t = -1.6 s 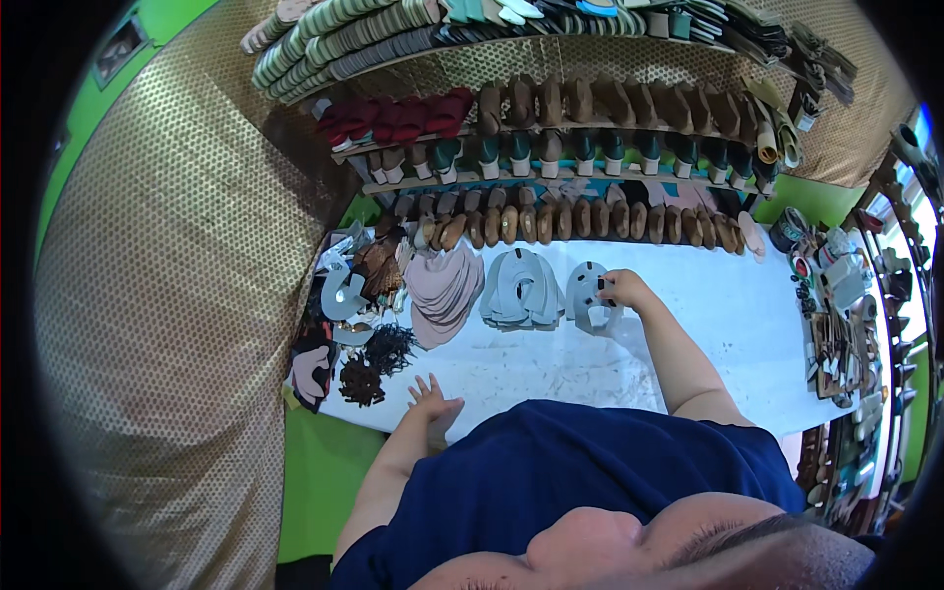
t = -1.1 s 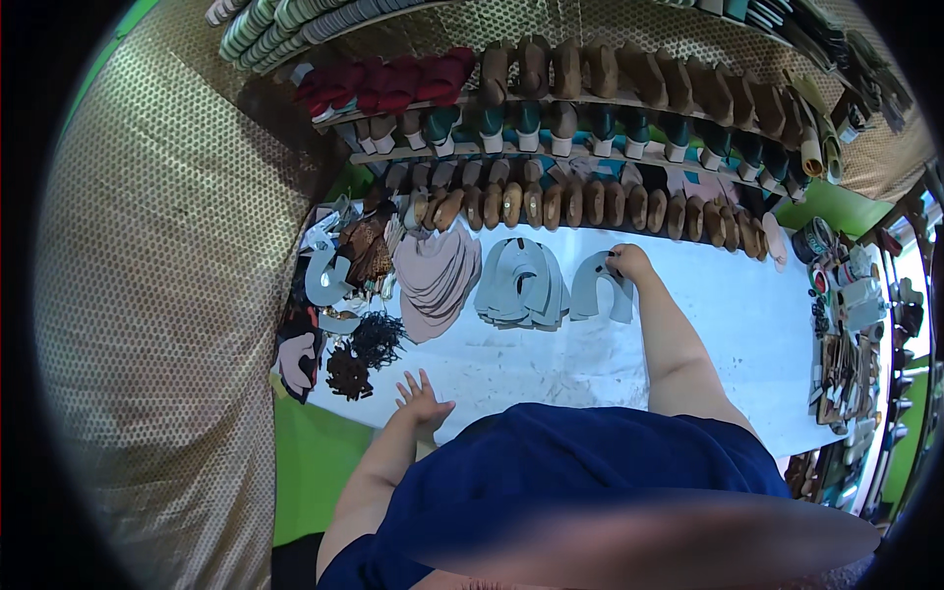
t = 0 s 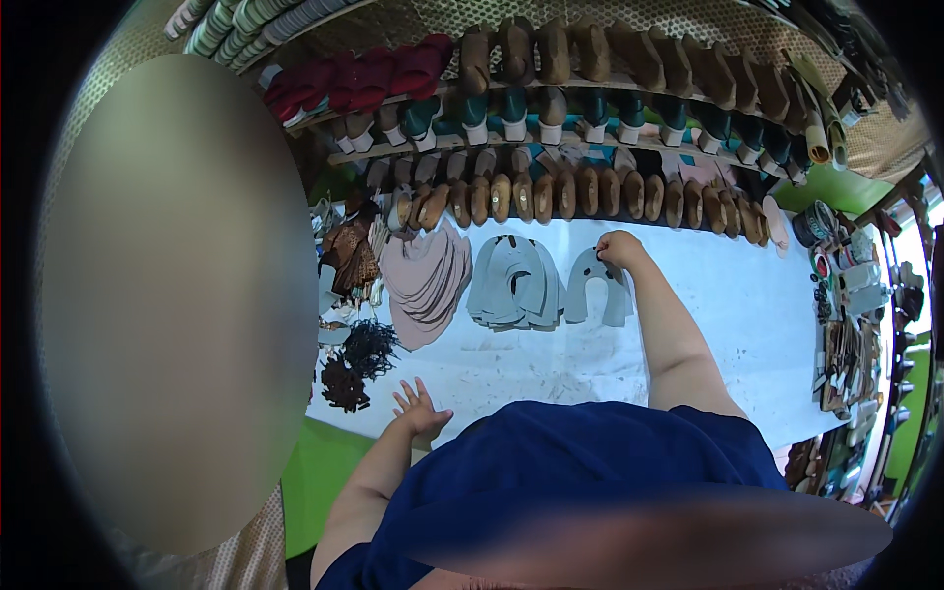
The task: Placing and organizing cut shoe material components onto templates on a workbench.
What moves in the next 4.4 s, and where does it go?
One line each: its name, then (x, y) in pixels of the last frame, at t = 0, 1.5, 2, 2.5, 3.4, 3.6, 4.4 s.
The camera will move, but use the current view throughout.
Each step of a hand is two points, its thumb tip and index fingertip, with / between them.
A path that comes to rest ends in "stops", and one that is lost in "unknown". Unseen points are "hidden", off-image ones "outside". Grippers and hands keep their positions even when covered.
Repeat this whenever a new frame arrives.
grey U-shaped shoe upper: (594, 271) (619, 279) (606, 277) stops
grey U-shaped shoe upper: (512, 261) (512, 261) (512, 261) (512, 261) (476, 389) (461, 378) (463, 365)
right hand: (601, 257)/(600, 251) (628, 263)/(624, 256) (594, 256)/(606, 231) (522, 251)/(528, 227) (458, 371)/(459, 365) (446, 358)/(435, 337) (512, 421)/(485, 401)

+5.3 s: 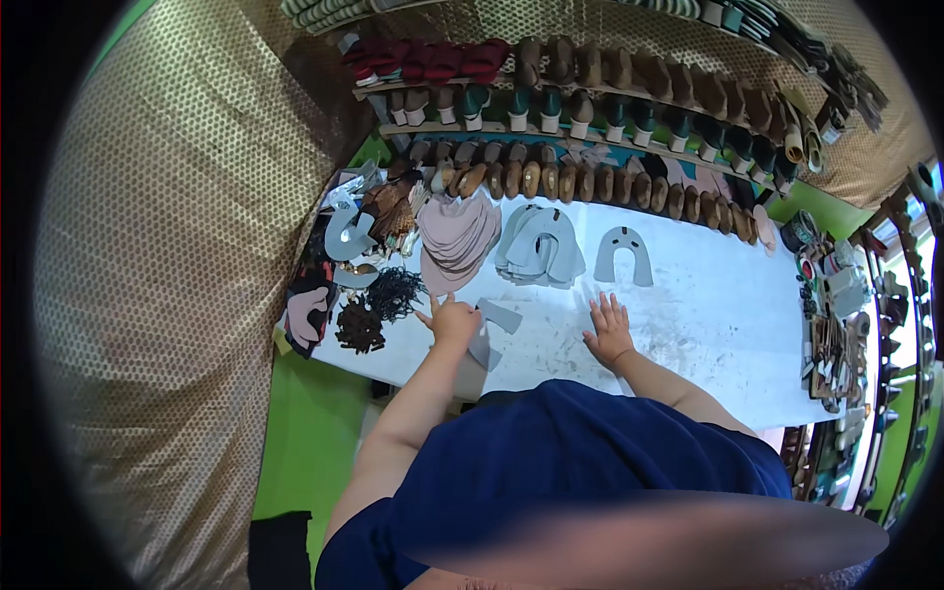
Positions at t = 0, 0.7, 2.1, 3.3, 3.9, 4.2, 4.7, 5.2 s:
grey U-shaped shoe upper: (484, 320) (457, 315) (465, 325) stops
small dark strip: hidden hidden hidden hidden hidden (427, 286) (489, 300) (476, 321)
left hand: (478, 315)/(472, 316) (441, 320)/(436, 324) (453, 333)/(443, 319) (379, 366)/(343, 347) (380, 371)/(349, 346) unknown
right hand: (584, 336)/(591, 303) (591, 336)/(601, 305) (599, 339)/(610, 313) (396, 336)/(395, 326) (377, 311)/(378, 309) (419, 291)/(422, 289) (498, 304)/(497, 300) (486, 325)/(482, 318)

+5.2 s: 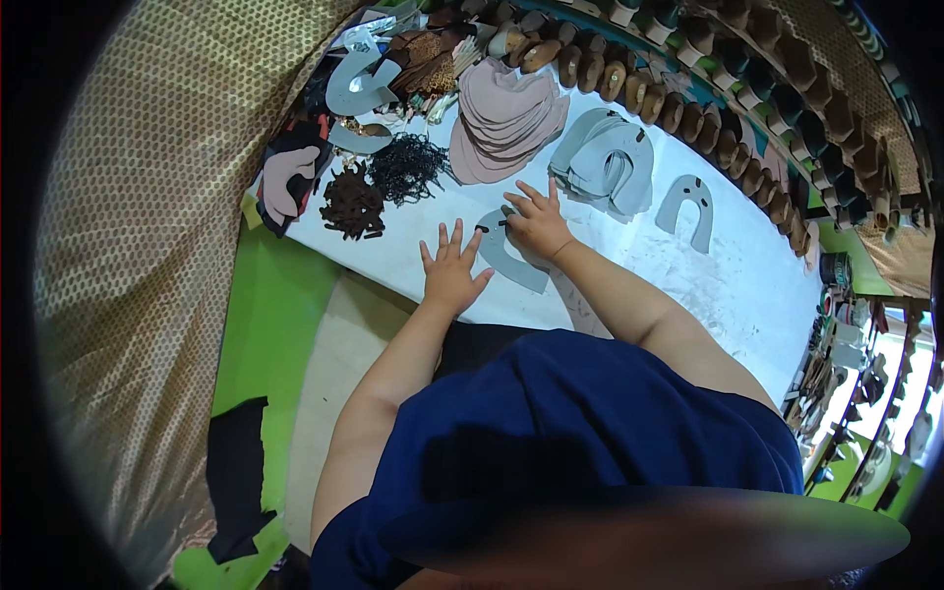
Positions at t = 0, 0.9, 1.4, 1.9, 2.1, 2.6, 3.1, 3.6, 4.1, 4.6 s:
grey U-shaped shoe upper: (496, 240) (496, 240) (508, 239) (511, 243) (511, 249) (514, 241) stops
left hand: (490, 272)/(479, 230) (483, 253)/(472, 231) (496, 244)/(488, 242) (504, 235)/(498, 242) (504, 237)/(497, 243) (512, 241)/(505, 234) (498, 233)/(498, 229) (498, 232)/(498, 238) (492, 232)/(493, 235) (486, 232)/(487, 238)
right hand: (514, 230)/(512, 222) (519, 238)/(509, 228) stops

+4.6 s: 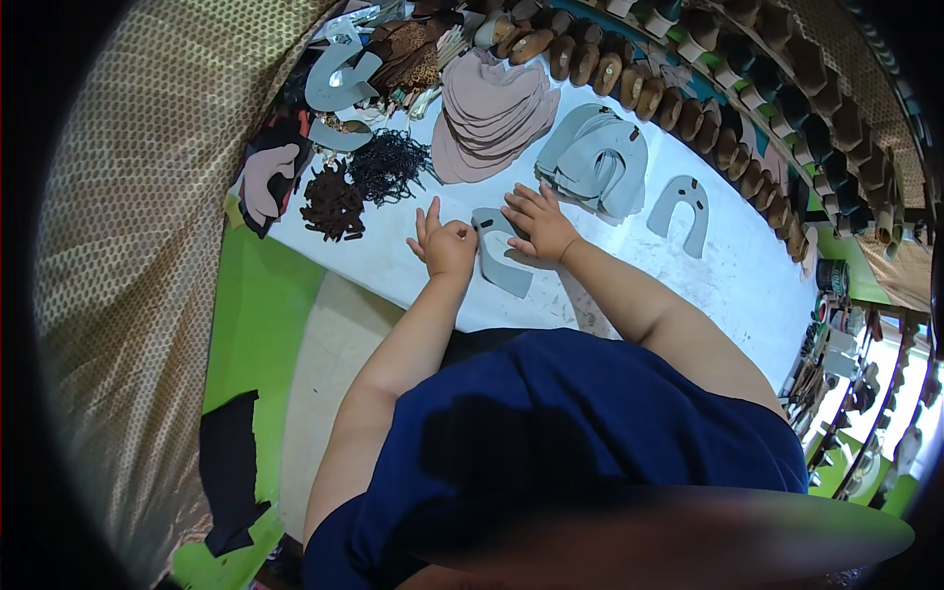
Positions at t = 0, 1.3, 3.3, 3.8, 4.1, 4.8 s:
small dark strip: hidden hidden (403, 220) (403, 231) (411, 233) (496, 241)
small dark strip: hidden hidden (381, 224) (387, 243) stops
left hand: (469, 232)/(471, 237) (487, 262)/(480, 221) (368, 275)/(330, 218) unknown

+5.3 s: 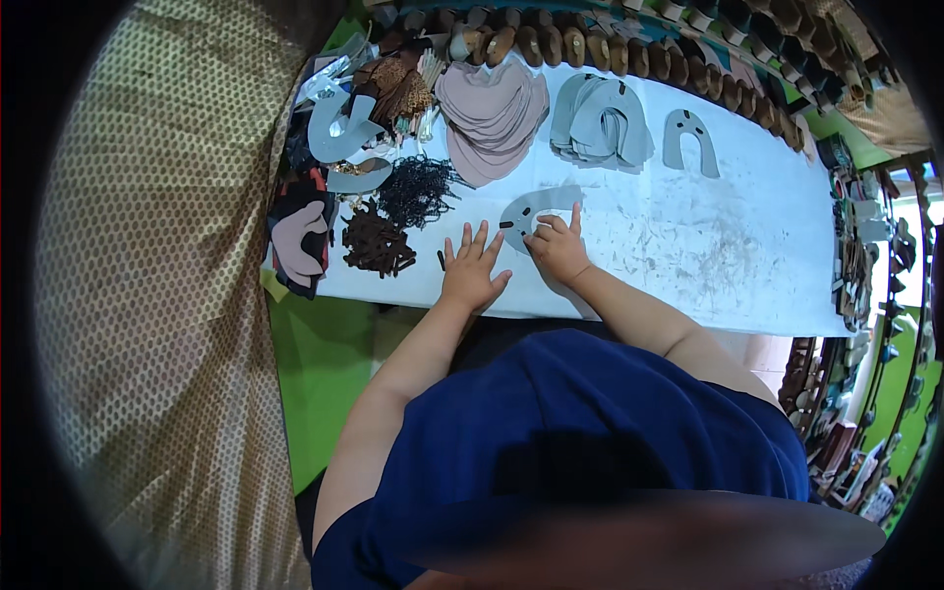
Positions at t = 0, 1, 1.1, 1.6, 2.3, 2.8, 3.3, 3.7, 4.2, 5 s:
grey U-shaped shoe upper: (521, 223) (521, 223) (520, 224) (520, 225) (526, 225) (528, 219) (529, 221) (535, 221) (543, 225) (533, 229)
left hand: (508, 275)/(501, 233) (509, 246)/(497, 220) (508, 239)/(497, 222) (512, 241)/(499, 227) (516, 242)/(508, 241) (517, 242)/(516, 242) (518, 242)/(513, 237) (524, 246)/(519, 243) (520, 248)/(518, 244) (511, 237)/(510, 238)
right hand: (534, 247)/(530, 242) (532, 256)/(528, 238) (532, 255)/(528, 239) (535, 262)/(527, 240) (534, 261)/(525, 239) (533, 262)/(522, 240) (537, 262)/(523, 240) (540, 262)/(529, 243) (538, 264)/(535, 247) (539, 259)/(529, 221)

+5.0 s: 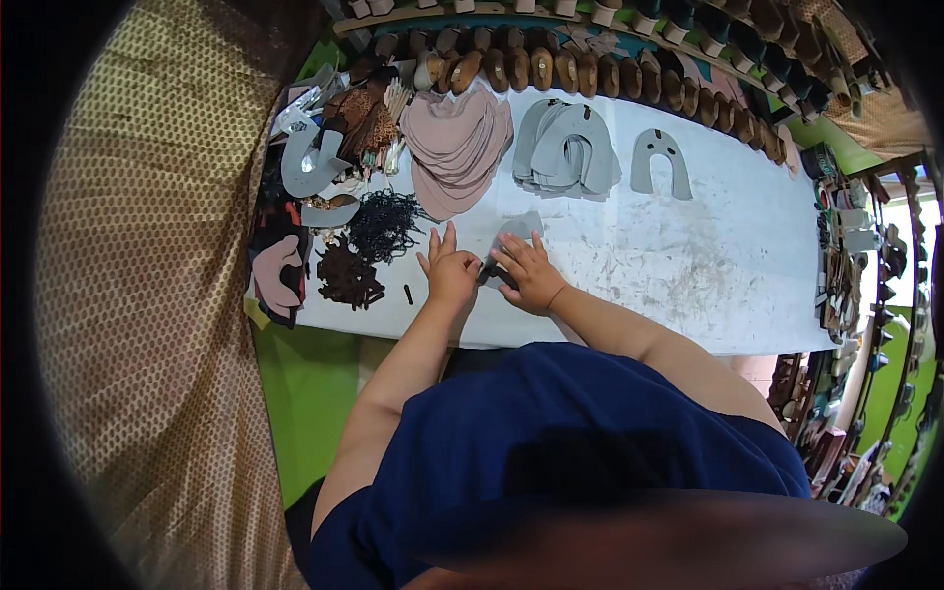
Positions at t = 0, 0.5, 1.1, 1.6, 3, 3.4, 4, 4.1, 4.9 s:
left hand: (478, 266)/(477, 266) (472, 260)/(473, 260) (484, 248)/(475, 219) (443, 283)/(411, 248) (391, 317)/(338, 280) (392, 319)/(337, 284) (388, 317)/(332, 290) unknown
right hand: (504, 288)/(492, 252) (505, 287)/(493, 250) (508, 277)/(500, 243) (506, 273)/(498, 240) (512, 290)/(502, 257) (488, 276)/(493, 242) (487, 270)/(479, 235) (484, 266)/(478, 233) (508, 277)/(481, 250)

